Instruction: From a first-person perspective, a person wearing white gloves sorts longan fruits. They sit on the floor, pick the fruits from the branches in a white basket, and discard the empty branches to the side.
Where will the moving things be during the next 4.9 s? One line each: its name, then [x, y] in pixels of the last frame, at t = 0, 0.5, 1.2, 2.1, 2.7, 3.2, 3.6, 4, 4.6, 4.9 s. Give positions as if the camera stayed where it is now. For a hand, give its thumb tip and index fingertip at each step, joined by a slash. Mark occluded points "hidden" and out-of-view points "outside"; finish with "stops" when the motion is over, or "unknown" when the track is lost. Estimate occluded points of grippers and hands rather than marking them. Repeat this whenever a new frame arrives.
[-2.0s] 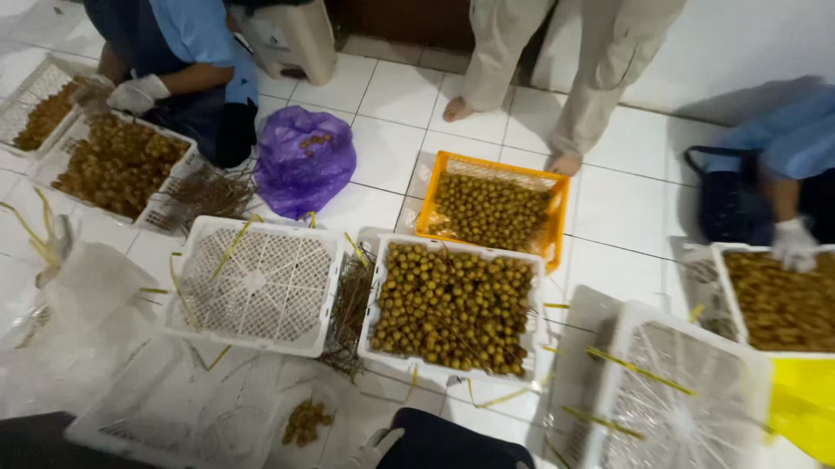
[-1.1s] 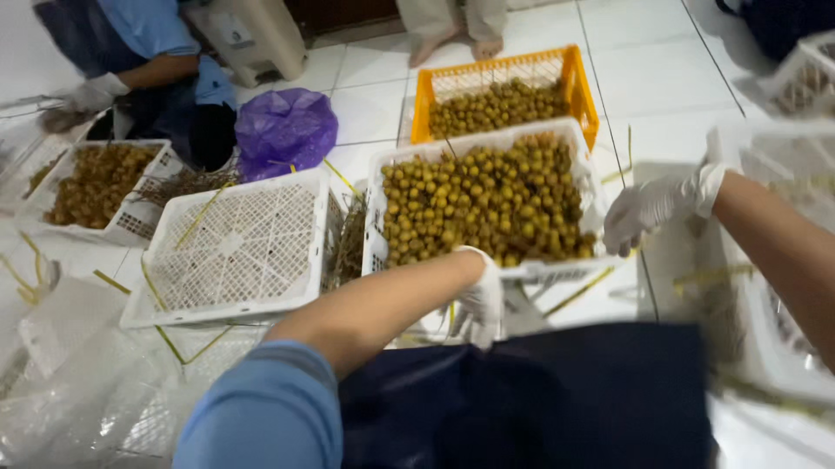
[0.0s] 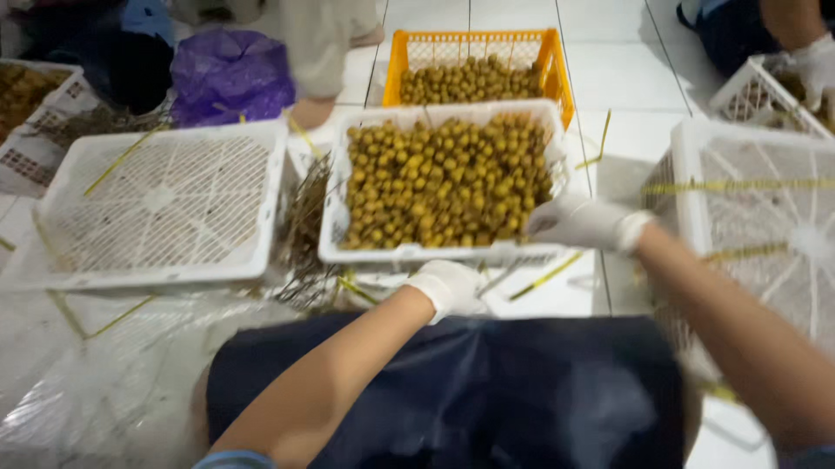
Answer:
long longan branch: hidden [467, 248] [467, 248] [467, 248] [467, 248] [467, 248] [467, 248] [453, 216] [456, 236] [453, 235]
small handful of longans: hidden hidden hidden [451, 140] [489, 61] hidden hidden hidden hidden hidden
small handful of longans: hidden hidden hidden hidden hidden hidden hidden hidden [444, 139] outside
left hand: [497, 305]/[488, 287] [405, 203]/[391, 208] [396, 174]/[391, 187] [414, 184]/[406, 160] [441, 171]/[446, 181] [396, 158]/[411, 164] [407, 163]/[416, 170] [419, 181]/[418, 167] [445, 197]/[448, 197] [425, 175]/[438, 195]
right hand: [540, 239]/[529, 232] [495, 260]/[486, 240] [458, 207]/[458, 193] [429, 152]/[432, 148] [465, 75]/[467, 71] [464, 24]/[484, 9] [448, 202]/[451, 187] [445, 176]/[443, 175] [436, 142]/[443, 136] [473, 6]/outside

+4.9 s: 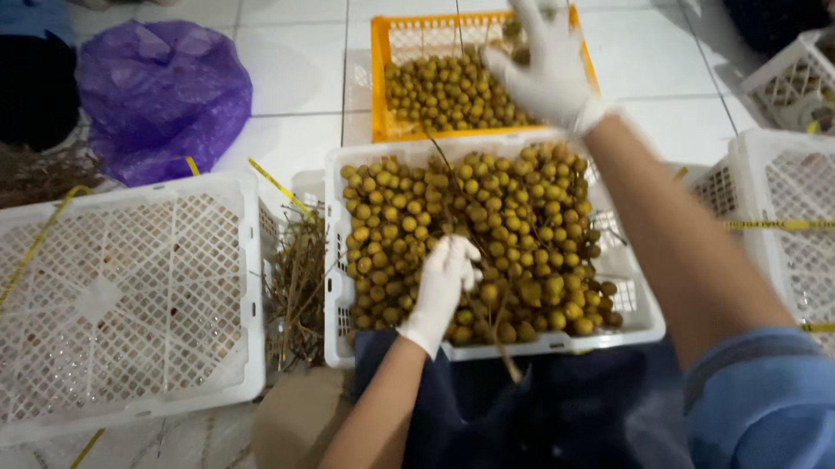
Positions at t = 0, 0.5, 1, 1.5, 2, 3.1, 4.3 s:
long longan branch: [493, 297] [442, 263] [438, 275] [433, 255] [429, 238] [386, 250] [387, 269]
left hand: [459, 250]/[477, 270] [408, 239]/[424, 239] [478, 322]/[418, 274] [426, 239]/[436, 244] [421, 225]/[434, 231] [358, 224]/[374, 220] [333, 241]/[366, 239]
right hand: [492, 67]/[504, 48] [463, 251]/[452, 236] [456, 228]/[455, 214] [542, 202]/[537, 171] [451, 254]/[452, 245] [417, 405]/[410, 410] [417, 301]/[415, 293]

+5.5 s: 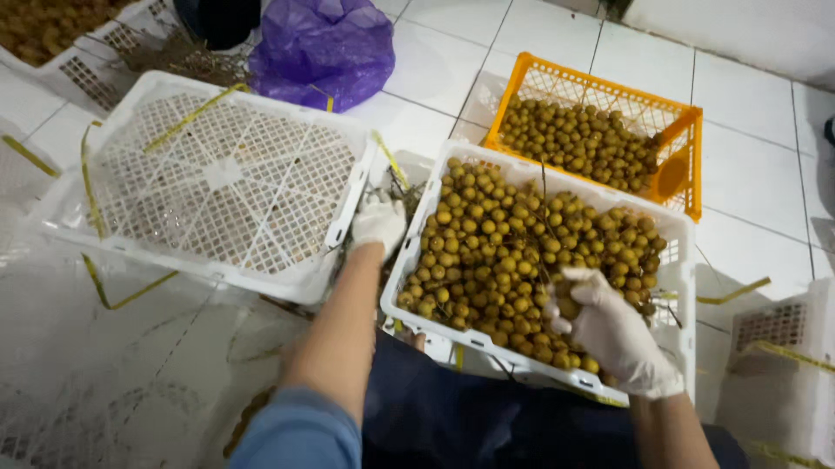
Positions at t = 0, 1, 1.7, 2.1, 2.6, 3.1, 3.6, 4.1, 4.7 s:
small handful of longans: [566, 297] [545, 278] [559, 266] [682, 115] hidden hidden hidden hidden hidden
short longan twig: hidden hidden hidden hidden [547, 260] [508, 284] [552, 272] [456, 235] [397, 203]
single longan: hidden hidden hidden hidden hidden hidden [572, 282] [632, 262] hidden
left hand: [403, 208]/[384, 185] [532, 274]/[527, 247] [512, 248]/[497, 253] [388, 228]/[368, 200] [389, 210]/[380, 192] [523, 265]/[527, 266] [534, 314]/[542, 264] [466, 247]/[466, 242] [407, 201]/[394, 203]
right hand: [567, 299]/[563, 283] [555, 253]/[533, 250] [572, 240]/[554, 241] [637, 138]/[684, 90] [543, 277]/[548, 272] [518, 326]/[513, 313] [561, 288]/[569, 262] [609, 273]/[627, 247] [481, 297]/[503, 247]

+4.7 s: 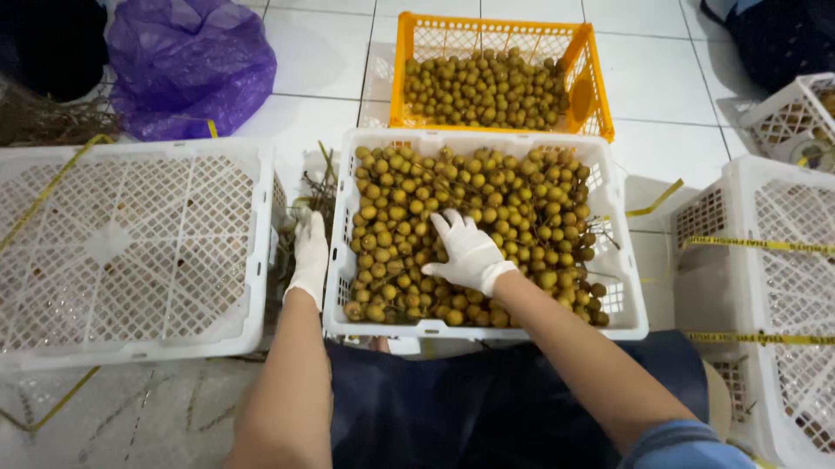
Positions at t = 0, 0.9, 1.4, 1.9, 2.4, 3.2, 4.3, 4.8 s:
single longan: hidden [467, 254] [520, 87] hidden hidden hidden hidden hidden
small handful of longans: hidden hidden hidden hidden hidden hidden [485, 205] [469, 231]
left hand: [319, 205]/[312, 208] [392, 228]/[396, 220] [401, 249]/[403, 232] [431, 281]/[399, 238] [412, 282]/[412, 239] [420, 264]/[409, 247] [451, 250]/[454, 249] [464, 247]/[460, 235]
right hand: [424, 278]/[432, 220] [448, 273]/[448, 264] [508, 84]/[558, 58] [445, 301]/[424, 241] [440, 299]/[432, 273] [448, 284]/[440, 275] [473, 239]/[482, 228] [465, 250]/[456, 226]

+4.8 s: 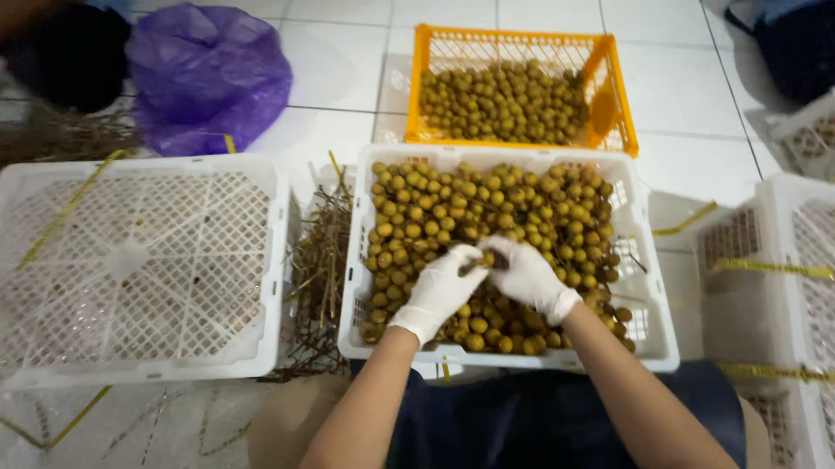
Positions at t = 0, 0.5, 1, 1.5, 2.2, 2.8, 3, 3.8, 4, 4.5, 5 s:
small handful of longans: [492, 258] [552, 139] hidden hidden hidden hidden hidden hidden hidden hidden hidden
forked longan branch: hidden hidden hidden hidden hidden hidden hidden [460, 261] [461, 259] [450, 255] [476, 252]
left hand: [487, 276]/[483, 263] [468, 266]/[467, 267] [468, 267]/[469, 263] [428, 266]/[426, 270] [417, 222]/[405, 212] [452, 280]/[441, 282] [425, 263]/[410, 266] [478, 269]/[467, 259] [465, 264]/[471, 251] [451, 264]/[450, 260] [472, 264]/[464, 257]
right hand: [487, 278]/[478, 252] [519, 176]/[535, 149] [461, 280]/[464, 264] [490, 255]/[504, 260] [471, 229]/[472, 196] [501, 254]/[505, 261] [504, 256]/[511, 258] [459, 315]/[465, 306] [525, 252]/[519, 250] [543, 229]/[544, 193] [497, 231]/[492, 231]

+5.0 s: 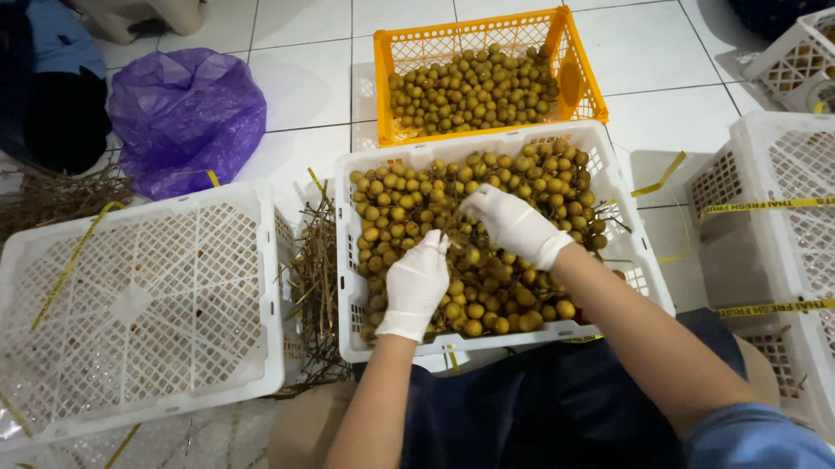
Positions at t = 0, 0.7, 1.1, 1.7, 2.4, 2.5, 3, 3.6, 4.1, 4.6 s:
forked longan branch: [450, 237] [422, 226] [419, 225] [390, 221] [379, 223] [379, 228] [243, 219] [310, 222] hidden hidden
small handful of longans: hidden hidden hidden [499, 192] [440, 203] [446, 205] [495, 47] hidden hidden hidden
left hand: [446, 249]/[438, 244] [420, 243]/[415, 244] [423, 244]/[415, 243] [393, 235]/[398, 236] [380, 242]/[386, 231] [381, 244]/[382, 233] [250, 247]/[272, 250] [349, 255]/[293, 233] [420, 252]/[415, 258] [440, 270]/[412, 268]
right hand: [467, 213]/[464, 215] [446, 266]/[443, 234] [451, 251]/[448, 222] [487, 201]/[490, 202] [429, 209]/[415, 214] [429, 217]/[436, 230] [475, 90]/[498, 23] [507, 270]/[495, 240] [489, 258]/[493, 259] [450, 343]/[448, 337]

